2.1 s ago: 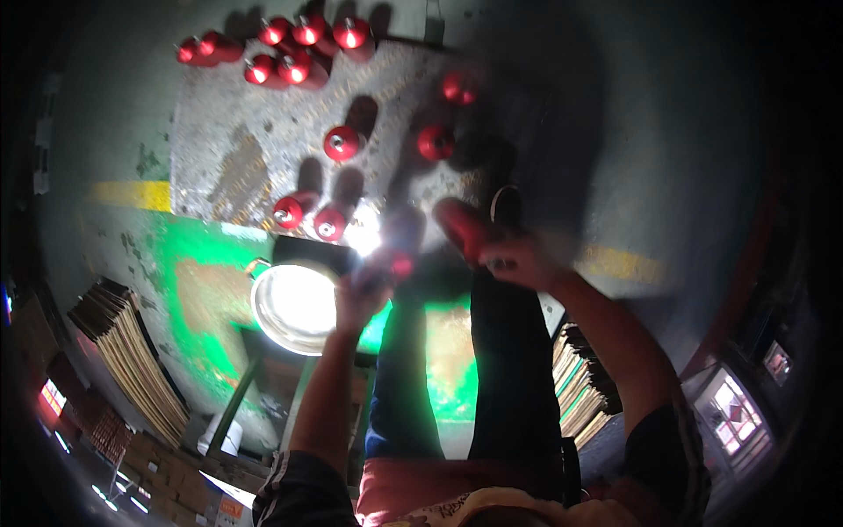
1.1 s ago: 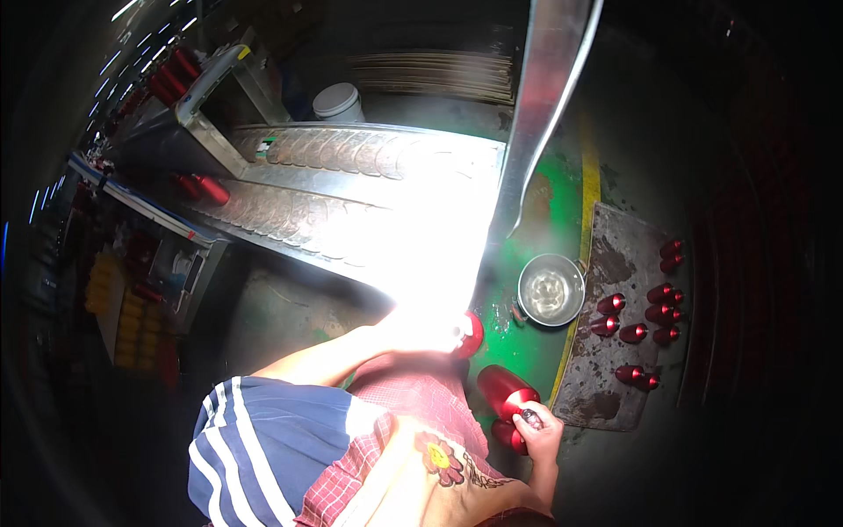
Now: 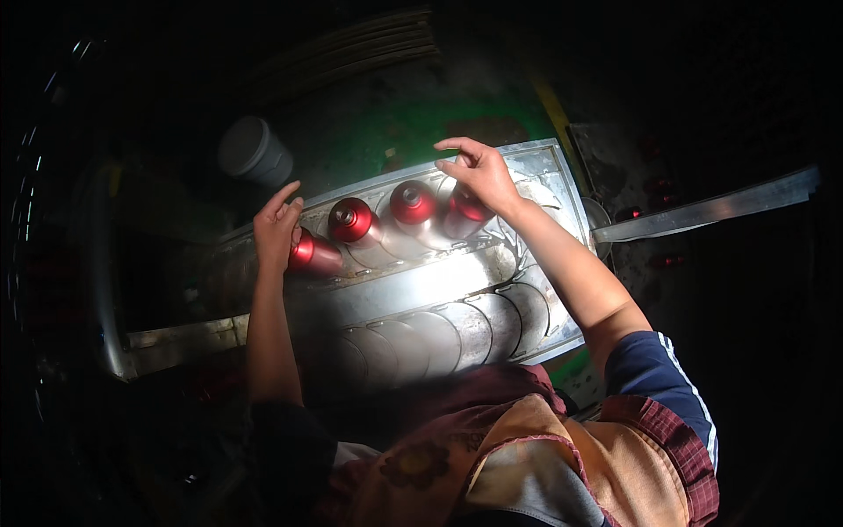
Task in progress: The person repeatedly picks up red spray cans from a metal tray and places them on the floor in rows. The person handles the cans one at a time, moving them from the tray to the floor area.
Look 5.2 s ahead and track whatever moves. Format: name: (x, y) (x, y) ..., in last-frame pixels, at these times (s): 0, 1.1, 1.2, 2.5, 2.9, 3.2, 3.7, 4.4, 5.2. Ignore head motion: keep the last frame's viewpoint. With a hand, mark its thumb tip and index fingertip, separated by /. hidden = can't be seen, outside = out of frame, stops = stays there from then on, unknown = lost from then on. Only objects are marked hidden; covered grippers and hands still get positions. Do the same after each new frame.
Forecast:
red metal bottle: (314, 254) (629, 359) (629, 359) hidden hidden hidden hidden hidden hidden
red metal bottle: (466, 209) (614, 265) (614, 265) hidden hidden hidden hidden hidden hidden
red metal bottle: (620, 215) (620, 215) (620, 215) (619, 224) (625, 231) (650, 251) (685, 277) (585, 441) (321, 224)
red metal bottle: (626, 234) (626, 234) (626, 234) (622, 249) (626, 250) (625, 264) (622, 310) (558, 508) (293, 285)
red metal bottle: (643, 225) (643, 225) (643, 225) (644, 239) (654, 248) (690, 287) (695, 338) (651, 375) (374, 210)
red metal bottle: (653, 256) (653, 256) (653, 256) hidden hidden hidden hidden (661, 389) (437, 242)
left hand: (303, 201)/(301, 184) (660, 309)/(658, 315) (658, 301)/(656, 307) (629, 231)/(623, 218) (632, 234)/(631, 229) (653, 249)/(653, 246) (692, 283)/(694, 276) (594, 467)/(594, 451) (316, 227)/(320, 211)
right hand: (437, 170)/(434, 152) (702, 314)/(702, 306) (701, 313)/(700, 304) (655, 247)/(657, 238) (660, 254)/(661, 249) (695, 297)/(697, 291) (704, 348)/(703, 342) (685, 383)/(687, 370) (372, 211)/(365, 196)

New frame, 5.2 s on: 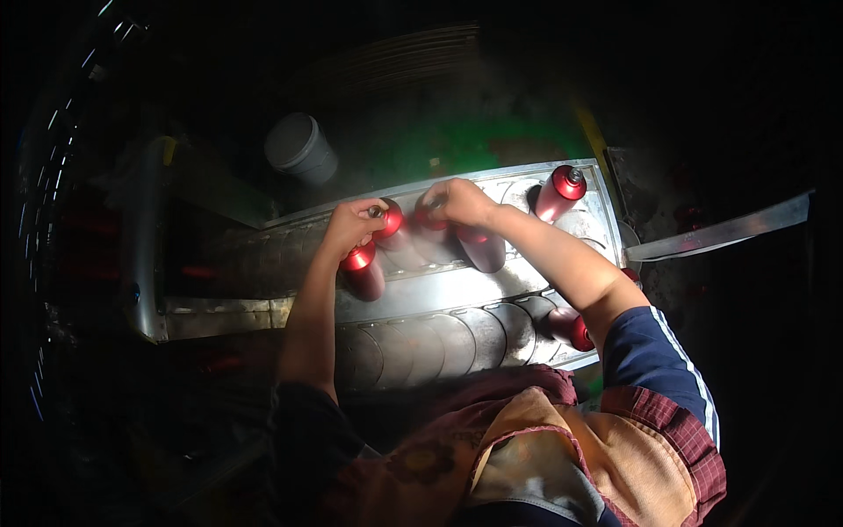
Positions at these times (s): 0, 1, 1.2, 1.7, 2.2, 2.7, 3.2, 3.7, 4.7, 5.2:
red metal bottle: (387, 221) (421, 269) (421, 269) (421, 269) hidden hidden hidden hidden hidden hidden
red metal bottle: (361, 269) (375, 292) (375, 292) (375, 292) hidden hidden hidden hidden hidden hidden
red metal bottle: (432, 215) (450, 250) (450, 250) (450, 250) hidden hidden hidden hidden hidden hidden
red metal bottle: (479, 244) (483, 226) (483, 226) (483, 226) hidden hidden hidden hidden hidden hidden
red metal bottle: (685, 226) (685, 226) (685, 226) (685, 226) (685, 226) (685, 226) (692, 230) (671, 260) (655, 247) (661, 211)
red metal bottle: (680, 243) (680, 243) (680, 243) (680, 243) (680, 243) (680, 243) (694, 251) (692, 270) (677, 242) (674, 221)
left hand: (384, 224)/(387, 212) (567, 312)/(569, 309) (631, 342)/(630, 344) (682, 317)/(679, 322) (696, 242)/(695, 241) (691, 243)/(695, 235) (690, 239)/(694, 236) (674, 241)/(670, 243) (649, 233)/(645, 233) (663, 219)/(663, 211)
right hand: (431, 216)/(426, 203) (640, 314)/(642, 303) (664, 338)/(666, 331) (721, 327)/(722, 321) (718, 310)/(718, 306) (696, 256)/(702, 248) (695, 248)/(699, 241) (701, 257)/(694, 254) (682, 233)/(678, 228) (675, 223)/(675, 216)

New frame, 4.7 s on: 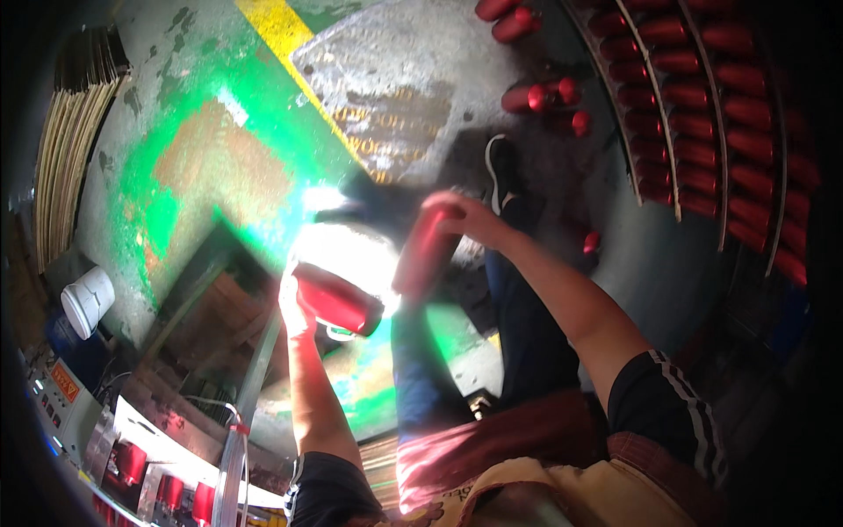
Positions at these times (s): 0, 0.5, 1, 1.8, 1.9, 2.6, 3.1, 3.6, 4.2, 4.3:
red metal bottle: (337, 299) (395, 138) (422, 132) stops
red metal bottle: (427, 248) (471, 128) (487, 117) stops
red metal bottle: (494, 8) (494, 8) (494, 8) (416, 43) (352, 169) (304, 378) (370, 257) (418, 192) hidden hidden
red metal bottle: (515, 25) (515, 25) (515, 25) (592, 69) (572, 131) (363, 379) (487, 220) (506, 192) (516, 188) (516, 188)
left hand: (313, 275)/(312, 267) (419, 145)/(414, 126) (486, 21)/(509, 9) (393, 36)/(382, 15) (322, 118)/(314, 94) (296, 348)/(313, 341) (340, 242)/(343, 227) (435, 203)/(442, 189) (536, 120)/(552, 107) (538, 118)/(553, 106)
right hand: (436, 230)/(423, 209) (468, 138)/(468, 118) (514, 44)/(513, 15) (620, 87)/(627, 68) (607, 135)/(599, 112) (349, 340)/(333, 345) (483, 231)/(485, 209) (495, 210)/(494, 194) (562, 129)/(571, 114) (564, 129)/(573, 115)

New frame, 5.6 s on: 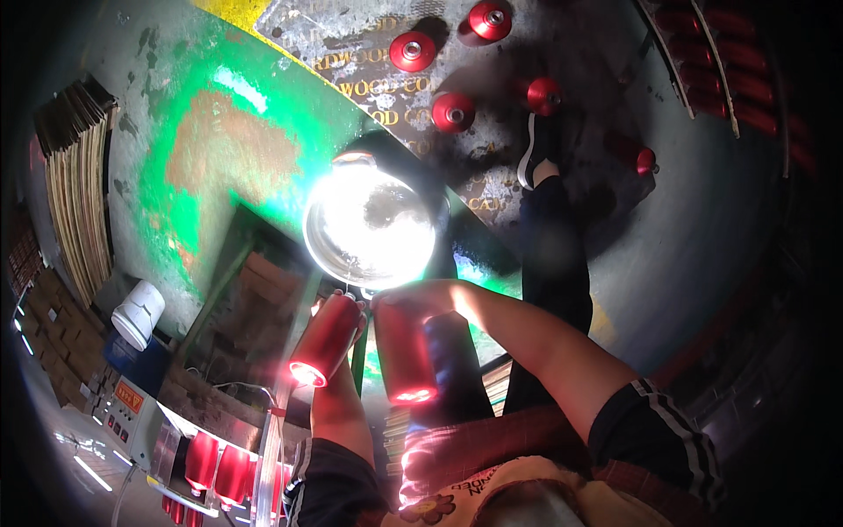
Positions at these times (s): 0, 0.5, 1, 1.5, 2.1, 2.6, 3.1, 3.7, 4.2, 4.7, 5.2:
red metal bottle: (452, 112) (452, 112) (452, 112) (452, 112) (452, 112) (452, 112) (452, 112) (452, 112) (452, 112) (430, 110) (460, 216)
red metal bottle: (325, 339) (376, 123) (377, 123) (393, 118) (414, 112) stops
red metal bottle: (404, 349) (503, 146) (518, 153) (512, 144) (512, 144) (512, 144) (512, 144) (512, 144) (512, 144) (503, 146) (578, 256)
red metal bottle: outside outside outside outside (544, 0) (331, 303) (313, 342) (434, 182) (436, 175) (443, 157) hidden
red metal bottle: (643, 161) (643, 161) (643, 161) (631, 156) (642, 159) (487, 326) (411, 367) (591, 169) (572, 166) hidden hidden
left hand: (317, 300)/(342, 290) (361, 126)/(346, 105) (380, 141)/(373, 117) (564, 17)/outside outside (312, 249)/(358, 243) (302, 307)/(330, 295) (457, 196)/(454, 176) (456, 176)/(459, 166) (452, 119)/(428, 98) (463, 289)/(464, 272)
right hand: (390, 300)/(376, 306) (493, 172)/(484, 154) (521, 175)/(514, 163) (620, 160)/(637, 151) (650, 170)/(659, 161) (481, 262)/(445, 254) (386, 312)/(364, 315) (595, 178)/(608, 160) (571, 173)/(572, 161) (511, 176)/(510, 151) (583, 315)/(598, 298)

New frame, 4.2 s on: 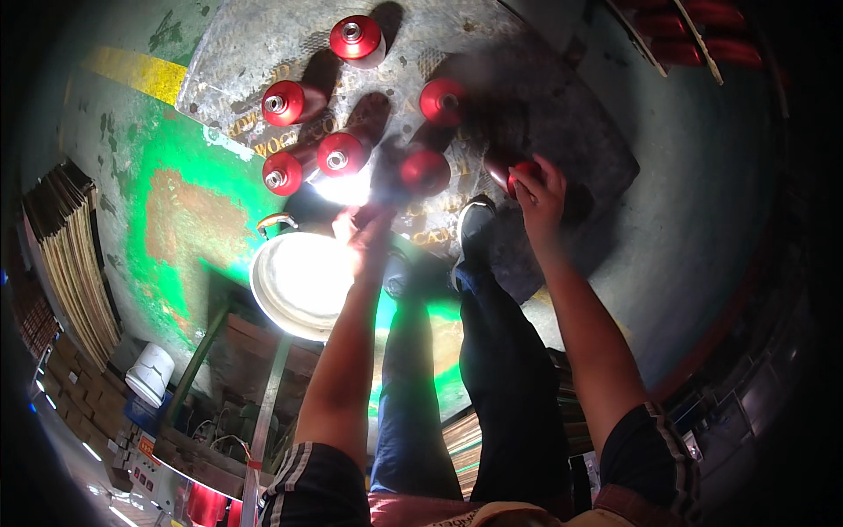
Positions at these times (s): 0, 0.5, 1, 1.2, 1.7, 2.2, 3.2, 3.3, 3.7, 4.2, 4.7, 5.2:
red metal bottle: (341, 154) (341, 152) (373, 271) (396, 383) (392, 503) (347, 494) (234, 434) stops
red metal bottle: (443, 101) (443, 101) (443, 101) (443, 101) (443, 101) (443, 101) (443, 101) (443, 101) (443, 101) (443, 101) (443, 101) (457, 82)
red metal bottle: (285, 171) (285, 171) (285, 171) (285, 171) (285, 171) (285, 171) (285, 171) (285, 171) (285, 171) (285, 171) (285, 171) (321, 147)
red metal bottle: (424, 171) (426, 173) (519, 298) (581, 410) (483, 468) (400, 477) (245, 446) stops
red metal bottle: (362, 221) (360, 202) hidden hidden hidden outside outside (214, 514) stops
red metal bottle: (518, 175) hidden hidden hidden (510, 509) outside (278, 512) (277, 515) outside stops
left hand: (383, 218)/(383, 207) (356, 160)/(326, 143) (366, 361)/(359, 345) (375, 488)/(379, 482) outside outside outside outside outside outside/(438, 526) (324, 292)/(340, 272) (328, 118)/(319, 118)
right hand: (517, 184)/(514, 170) (440, 206)/(434, 178) (533, 370)/(546, 352) (578, 459)/(593, 453) outside outside outside outside outside (546, 513)/(549, 510) (618, 355)/(626, 322) (473, 108)/(458, 86)

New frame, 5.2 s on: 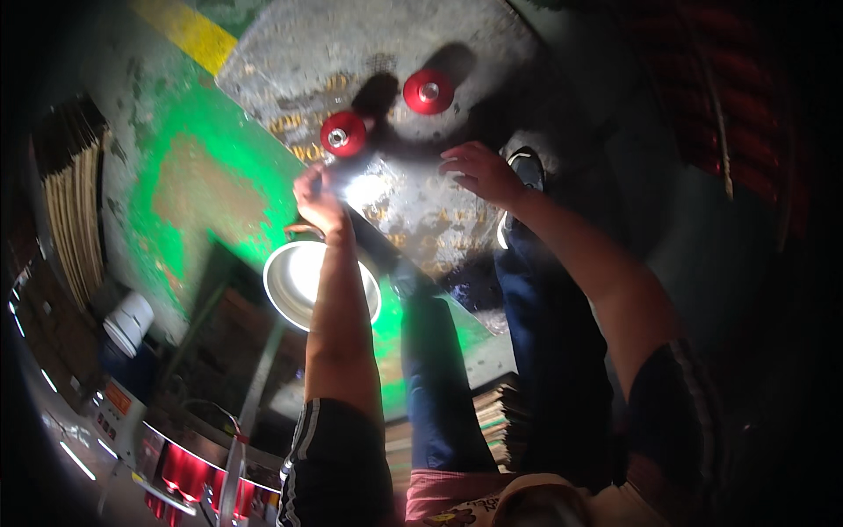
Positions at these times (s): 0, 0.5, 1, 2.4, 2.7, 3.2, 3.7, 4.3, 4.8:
red metal bottle: (344, 133) (348, 137) (411, 365) (260, 500) (246, 486) (245, 487) (249, 489) (240, 482) (240, 482)
red metal bottle: (428, 91) (421, 102) (588, 410) outside (256, 523) outside outside outside hidden
red metal bottle: (463, 147) (462, 141) hidden outside outside outside outside outside hidden
red metal bottle: (316, 195) hidden hidden (281, 524) (266, 511) (268, 515) (262, 513) (231, 485) (228, 484)
left hand: (324, 170)/(316, 168) (358, 153)/(347, 138) (391, 397)/(393, 380) (265, 519)/(260, 517) (251, 509)/(244, 504) (252, 511)/(241, 506) (250, 514)/(239, 508) (210, 483)/(206, 478) (209, 479)/(205, 474)
right hand: (456, 185)/(444, 164) (426, 119)/(421, 95) (578, 444)/(596, 432) outside (261, 517)/(252, 511) outside/(258, 525) outside outside outside

